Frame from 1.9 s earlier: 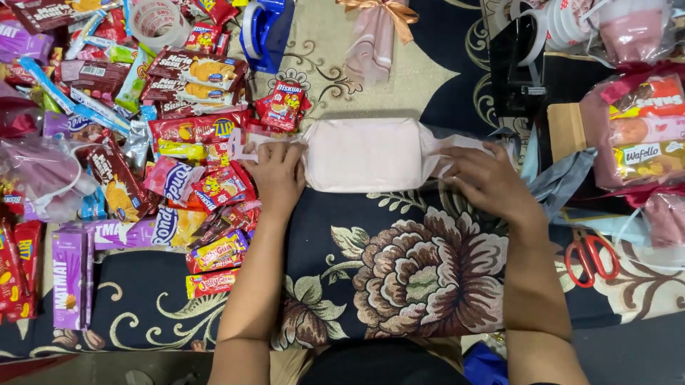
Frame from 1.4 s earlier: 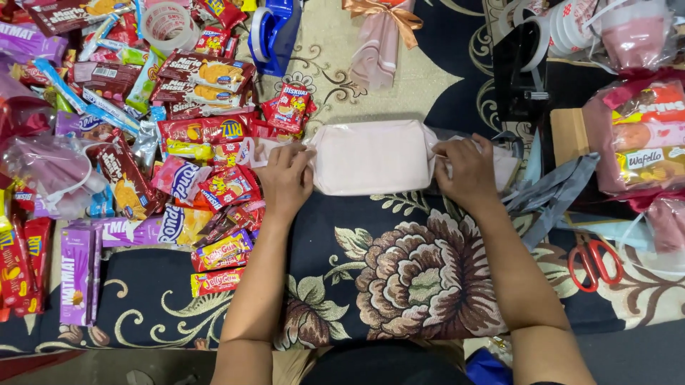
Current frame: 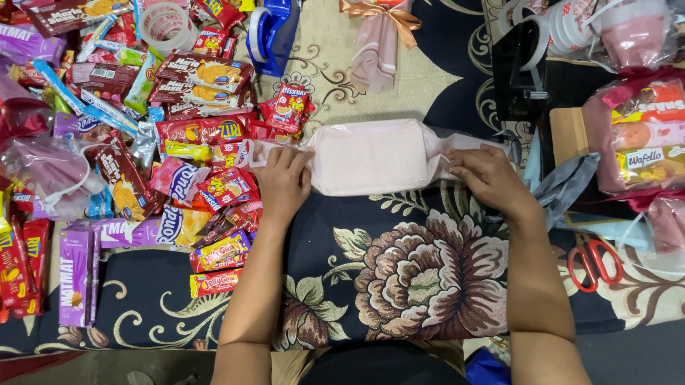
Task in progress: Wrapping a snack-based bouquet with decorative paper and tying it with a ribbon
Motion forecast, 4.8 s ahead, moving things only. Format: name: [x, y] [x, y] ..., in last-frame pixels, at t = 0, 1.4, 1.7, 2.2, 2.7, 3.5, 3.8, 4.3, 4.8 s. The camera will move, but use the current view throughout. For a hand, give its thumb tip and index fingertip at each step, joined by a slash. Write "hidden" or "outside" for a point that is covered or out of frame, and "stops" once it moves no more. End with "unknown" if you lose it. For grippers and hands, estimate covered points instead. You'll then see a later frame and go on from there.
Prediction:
snack bouquet wrapped in pink paper and cellophane: [371, 157] [377, 165] [372, 207] [380, 200] [377, 197] [383, 183] [384, 185] [388, 192] [389, 192]
blue-grey satin ribbon bunch: [564, 187] [564, 187] [564, 187] [512, 201] [504, 193] [515, 136] stops
left hand: [303, 166]/[312, 158] [308, 154]/[303, 144] [316, 143]/[308, 152] [339, 108]/[339, 95] [331, 193]/[298, 173] [354, 158]/[320, 117] [338, 154]/[324, 120] [317, 134]/[322, 135] [321, 150]/[333, 140]
right hand: [455, 170]/[457, 172] [458, 145]/[453, 153] [445, 225]/[433, 230] [474, 198]/[478, 194] [501, 217]/[509, 190] [429, 135]/[432, 115] [390, 119]/[379, 124] [399, 129]/[387, 124] [395, 126]/[381, 122]

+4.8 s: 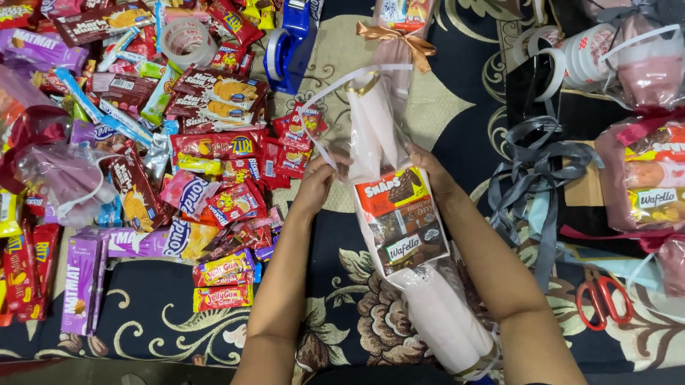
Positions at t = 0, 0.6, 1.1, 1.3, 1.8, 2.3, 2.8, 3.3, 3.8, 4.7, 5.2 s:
snack bouquet wrapped in pink paper and cellophane: [401, 220] [386, 213] [380, 216] [380, 216] [380, 215] [379, 217] [379, 222] stops
left hand: [335, 173]/[348, 164] [342, 173]/[357, 158] [347, 169]/[350, 154] [351, 168]/[350, 156] [348, 168]/[352, 157] [350, 165]/[357, 168] [351, 174]/[357, 164] [351, 170]/[355, 165] [355, 172]/[359, 156] [344, 166]/[349, 151] [357, 162]/[333, 157]
right hand: [412, 155]/[398, 149] [414, 153]/[406, 141] [405, 157]/[405, 154] [404, 157]/[408, 154] [440, 146]/[418, 150] [416, 151]/[409, 154] [411, 154]/[408, 155] [407, 152]/[399, 157] [383, 171]/[391, 158] [375, 168]/[388, 160] [379, 171]/[392, 157]

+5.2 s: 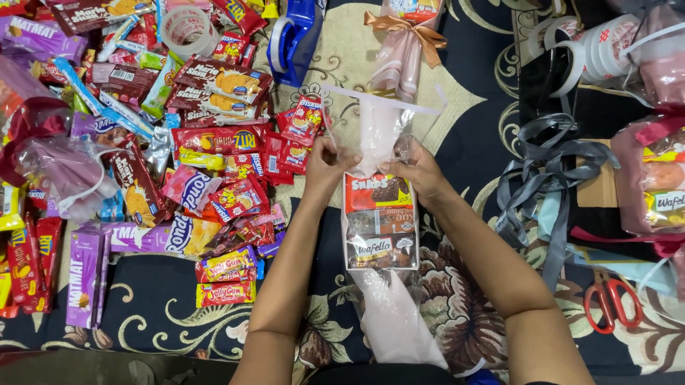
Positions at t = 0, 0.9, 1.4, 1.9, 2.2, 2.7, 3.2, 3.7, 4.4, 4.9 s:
left hand: [359, 159]/[335, 153] [369, 170]/[360, 159] [367, 170]/[365, 166] [371, 169]/[360, 163] [367, 167]/[357, 159] [366, 166]/[356, 156] [350, 163]/[356, 159] [357, 170]/[357, 170] [360, 169]/[360, 161] [361, 162]/[358, 163]
right hand: [382, 168]/[396, 154] [379, 166]/[395, 150] [376, 168]/[395, 155] [378, 169]/[392, 148] [384, 167]/[399, 133] [401, 144]/[408, 136] [391, 163]/[399, 158] [389, 172]/[398, 163] [376, 171]/[396, 159] [387, 161]/[396, 151]

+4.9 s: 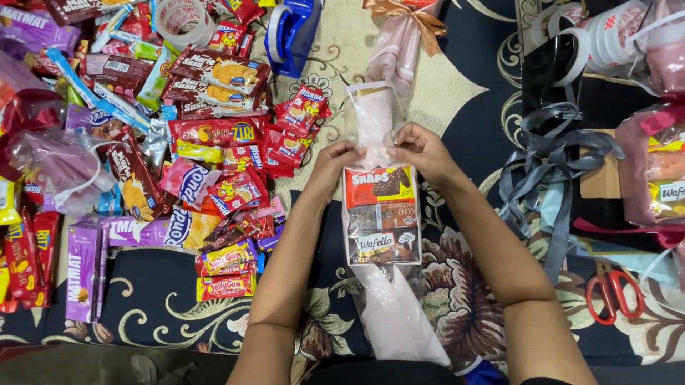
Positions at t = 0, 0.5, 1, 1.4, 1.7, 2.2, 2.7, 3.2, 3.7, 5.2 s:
left hand: [363, 154]/[360, 154] [365, 155]/[360, 156] [372, 161]/[368, 158] [367, 156]/[364, 155] [366, 161]/[367, 150] [362, 165]/[365, 145] [364, 167]/[368, 149] [367, 164]/[362, 143] [366, 167]/[367, 141] [363, 170]/[369, 142]
right hand: [389, 153]/[398, 142] [380, 161]/[392, 146] [380, 144]/[395, 149] [378, 156]/[392, 145] [379, 160]/[393, 146] [373, 166]/[385, 158] [389, 90]/[378, 79] [387, 100]/[405, 119] [384, 105]/[409, 134] [416, 108]/[401, 102]

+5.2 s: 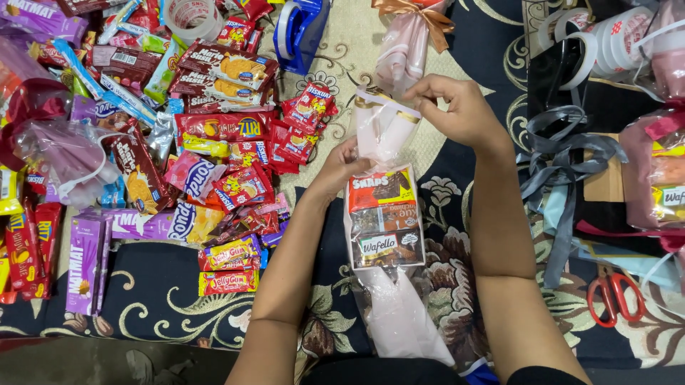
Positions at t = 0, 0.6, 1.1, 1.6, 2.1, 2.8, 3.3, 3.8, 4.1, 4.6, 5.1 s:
left hand: [367, 168]/[373, 140] [369, 166]/[371, 139] [368, 167]/[370, 137] [371, 164]/[371, 136] [374, 167]/[372, 137] [374, 167]/[372, 145] [374, 173]/[371, 155] [367, 173]/[366, 149] [367, 172]/[367, 144] [371, 170]/[370, 150] [372, 172]/[372, 151]
right hand: [423, 107]/[409, 101] [413, 111]/[402, 112] [411, 127]/[405, 112] [413, 119]/[414, 115] [414, 131]/[413, 128] [384, 121]/[380, 119] [344, 124]/[350, 119] [392, 102]/[395, 90] [390, 116]/[389, 112] [394, 136]/[407, 131] [399, 86]/[398, 96]

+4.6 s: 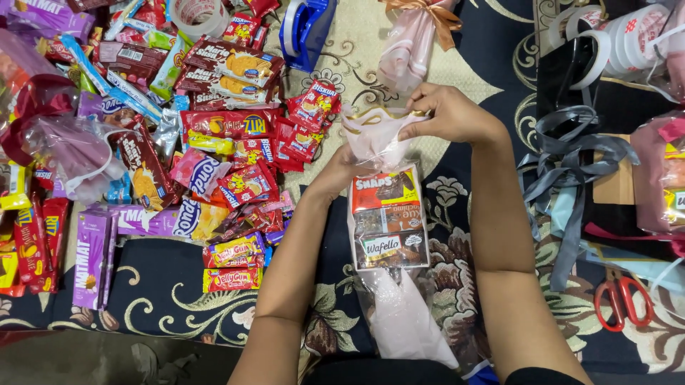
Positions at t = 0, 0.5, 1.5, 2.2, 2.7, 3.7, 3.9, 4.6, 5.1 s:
left hand: [376, 168]/[375, 148] [377, 170]/[377, 150] [371, 172]/[380, 147] [367, 173]/[376, 143] [373, 170]/[375, 144] [373, 171]/[376, 149] [370, 171]/[373, 150] [373, 167]/[375, 148] [375, 130]/[355, 113]
right hand: [400, 135]/[413, 129] [406, 84]/[405, 94] [386, 98]/[393, 87] [400, 125]/[410, 123] [399, 143]/[398, 143] [400, 147]/[402, 155] [398, 147]/[394, 150] [402, 136]/[406, 142] [415, 131]/[417, 129]

